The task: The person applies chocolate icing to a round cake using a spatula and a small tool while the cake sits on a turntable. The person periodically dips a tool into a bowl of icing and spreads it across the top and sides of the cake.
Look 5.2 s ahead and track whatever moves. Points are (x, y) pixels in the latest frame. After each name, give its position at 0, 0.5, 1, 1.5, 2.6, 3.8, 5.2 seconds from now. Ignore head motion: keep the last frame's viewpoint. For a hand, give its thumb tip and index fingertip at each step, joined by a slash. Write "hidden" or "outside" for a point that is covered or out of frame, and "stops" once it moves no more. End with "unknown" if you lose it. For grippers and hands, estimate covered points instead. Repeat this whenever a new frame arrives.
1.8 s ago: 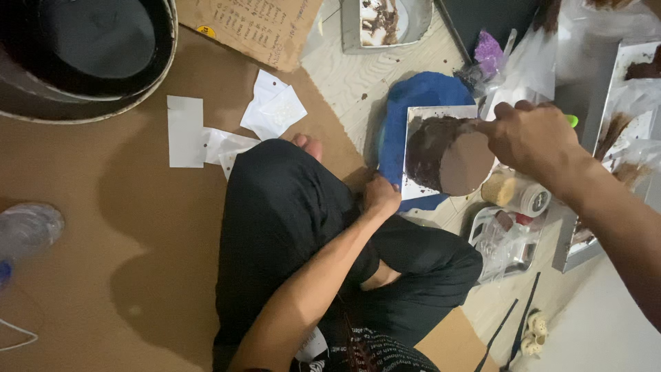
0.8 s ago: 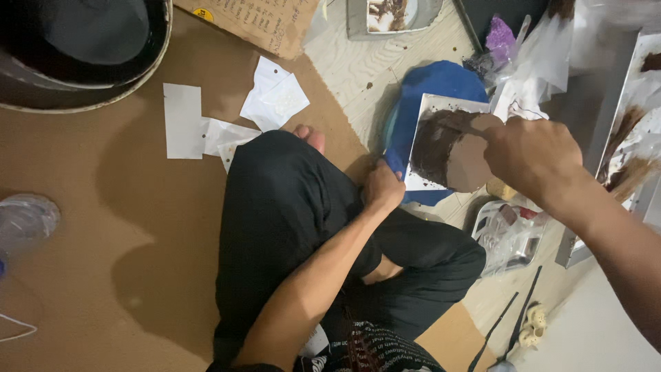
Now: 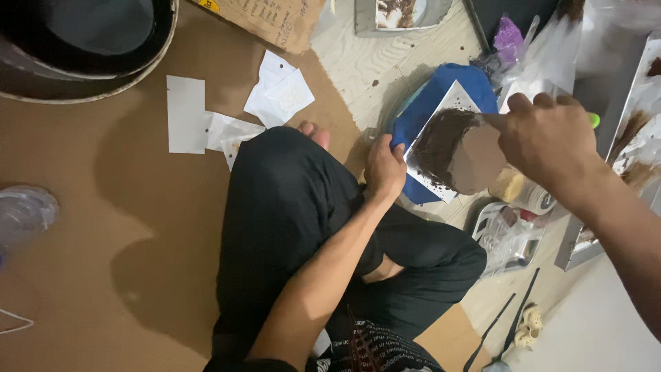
green-handled icing spatula: (518, 121) (509, 124) (525, 104) (503, 133) (496, 153) (511, 123) (483, 158)
right hand: (516, 120)/(489, 116) (503, 139)/(483, 121) (532, 111)/(510, 107) (501, 131)/(490, 136) (503, 180)/(476, 152) (511, 123)/(482, 113) (483, 164)/(481, 163)

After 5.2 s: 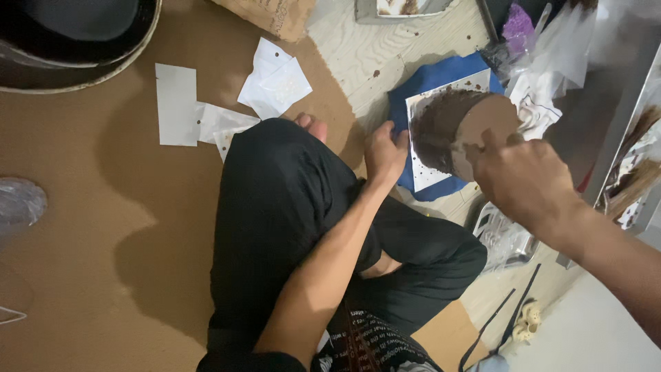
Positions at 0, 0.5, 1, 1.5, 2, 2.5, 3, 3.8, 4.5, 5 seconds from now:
green-handled icing spatula: (485, 155) (504, 127) (479, 158) (487, 152) (497, 137) (515, 106) (497, 132) (512, 187) (484, 230) (496, 242)
left hand: (406, 130)/(393, 123) (408, 128)/(396, 121) (415, 125)/(398, 93) (414, 129)/(407, 99) (408, 131)/(405, 99) (409, 128)/(403, 99) (413, 121)/(404, 90) (407, 122)/(399, 107) (381, 122)/(375, 105) (377, 137)/(366, 117)
right hand: (485, 162)/(483, 160) (491, 131)/(479, 126) (488, 165)/(484, 160) (497, 164)/(480, 144) (497, 149)/(484, 138) (507, 114)/(506, 110) (489, 139)/(487, 140) (502, 194)/(493, 177) (494, 256)/(493, 241) (489, 262)/(494, 247)

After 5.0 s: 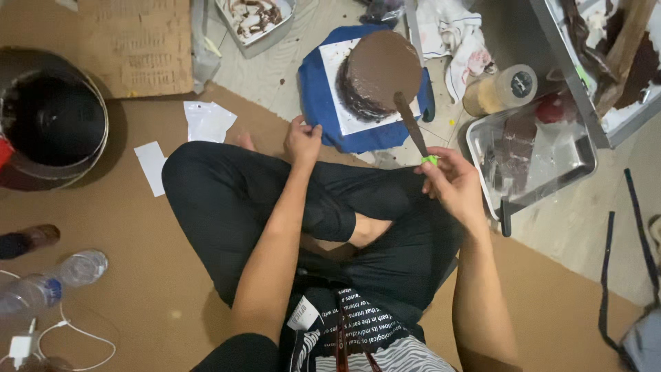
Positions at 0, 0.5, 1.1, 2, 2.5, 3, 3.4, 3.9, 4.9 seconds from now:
green-handled icing spatula: (421, 145) (414, 134) (392, 125) (384, 105) (402, 97) (411, 84) (398, 115) (433, 97) (407, 130)
left hand: (318, 127)/(303, 117) (321, 124)/(307, 117) (319, 125)/(307, 118) (315, 118)/(307, 115) (324, 129)/(310, 127) (336, 134)/(325, 135) (326, 131)/(318, 130) (327, 131)/(318, 129) (330, 133)/(321, 135)
right hand: (425, 165)/(426, 151) (416, 158)/(419, 140) (393, 150)/(395, 130) (388, 131)/(386, 109) (404, 127)/(407, 105) (407, 113)/(410, 91) (401, 143)/(401, 121) (434, 126)/(435, 105) (413, 146)/(407, 135)

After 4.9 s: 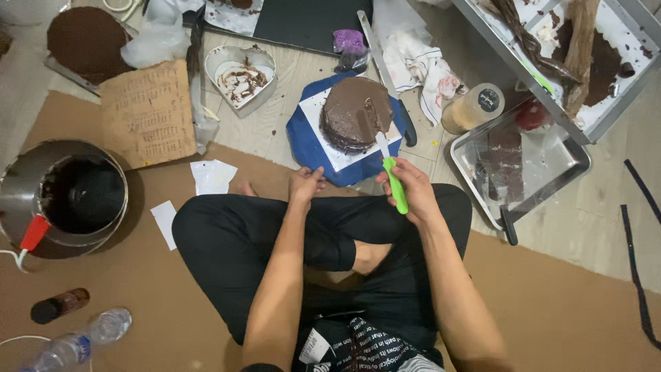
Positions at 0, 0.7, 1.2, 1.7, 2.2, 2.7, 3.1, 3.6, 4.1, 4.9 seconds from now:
green-handled icing spatula: (385, 155) (339, 185) (261, 103) (285, 133) (274, 125) (344, 188) (435, 189) (469, 220) (482, 214) (459, 193)
left hand: (323, 169)/(316, 171) (247, 128)/(244, 124) (227, 97)/(227, 101) (228, 98)/(227, 100) (232, 97)/(231, 100) (239, 100)/(236, 105) (295, 163)/(290, 157) (336, 179)/(326, 175) (331, 169)/(326, 169) (215, 47)/(204, 48)
right hand: (393, 168)/(386, 159) (343, 191)/(336, 188) (267, 116)/(269, 102) (286, 148)/(294, 133) (281, 138)/(274, 142) (351, 206)/(346, 200) (417, 214)/(417, 198) (446, 246)/(447, 227) (460, 237)/(462, 219) (443, 212)/(444, 197)

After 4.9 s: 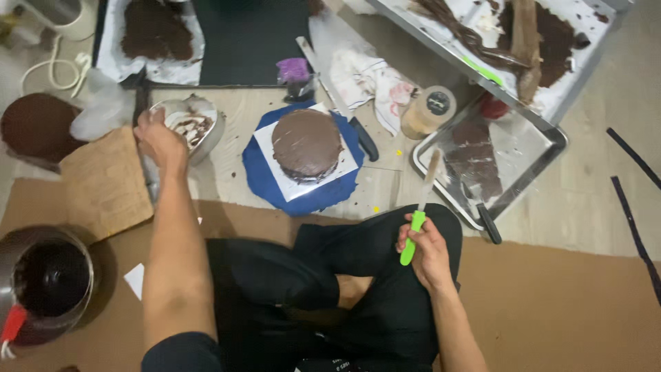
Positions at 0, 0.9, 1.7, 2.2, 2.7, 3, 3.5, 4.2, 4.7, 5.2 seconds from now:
green-handled icing spatula: (421, 209) (328, 199) (321, 220) (325, 227) (319, 226) (238, 196) (232, 184) (222, 156) (230, 161) (227, 182)
small pot of chocolate icing: (50, 279) (50, 279) (65, 276) (62, 277) (132, 207) (170, 171) (187, 168) (190, 175) stops
left hand: (156, 108)/(148, 110) (62, 331)/(50, 335) (65, 309)/(63, 316) (64, 314)/(54, 328) (116, 245)/(111, 248) (152, 208)/(144, 212) (164, 203)/(160, 206) (170, 204)/(164, 207) stops
right hand: (409, 232)/(408, 216) (329, 221)/(324, 216) (324, 242)/(321, 237) (329, 247)/(323, 241) (328, 244)/(321, 239) (254, 206)/(258, 197) (243, 188)/(246, 184) (242, 158)/(242, 154) (251, 163)/(249, 157) (248, 185)/(239, 183)

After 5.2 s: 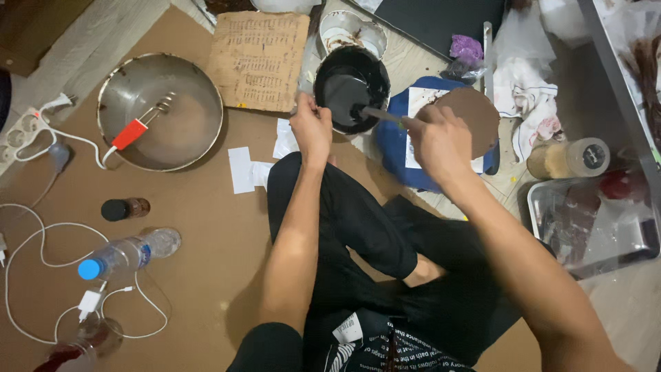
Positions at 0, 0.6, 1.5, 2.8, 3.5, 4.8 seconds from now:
green-handled icing spatula: (395, 119) (402, 125) (414, 87) (400, 123) (399, 115) (378, 142)
right hand: (413, 132)/(405, 125) (414, 134)/(408, 135) (432, 93)/(426, 86) (414, 137)/(408, 129) (415, 125)/(406, 122) (393, 156)/(391, 149)

